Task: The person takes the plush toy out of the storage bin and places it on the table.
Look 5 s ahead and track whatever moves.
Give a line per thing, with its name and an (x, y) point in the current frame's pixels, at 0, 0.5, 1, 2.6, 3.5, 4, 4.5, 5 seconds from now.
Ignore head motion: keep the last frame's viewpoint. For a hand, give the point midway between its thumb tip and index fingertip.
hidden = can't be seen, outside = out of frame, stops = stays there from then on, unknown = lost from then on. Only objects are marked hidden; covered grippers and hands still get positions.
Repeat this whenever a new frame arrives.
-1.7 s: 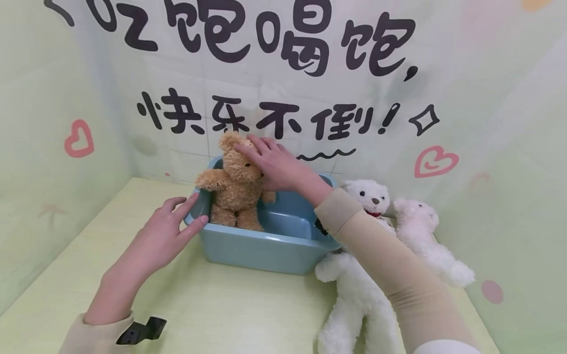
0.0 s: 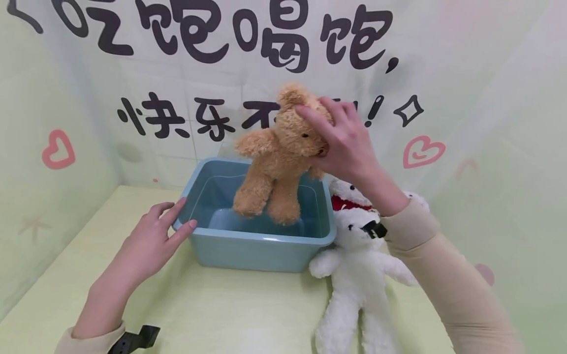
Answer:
brown teddy bear: (283, 159) (350, 141) (415, 145) hidden (448, 275) (436, 283) (432, 289) (429, 286)
right hand: (291, 135) (375, 122) (451, 125) unknown

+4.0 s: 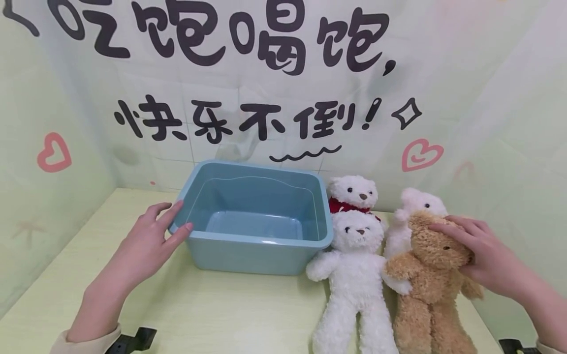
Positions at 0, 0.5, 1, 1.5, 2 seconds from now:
right hand: (438, 246) (424, 247) (414, 242) (415, 246) (418, 250)

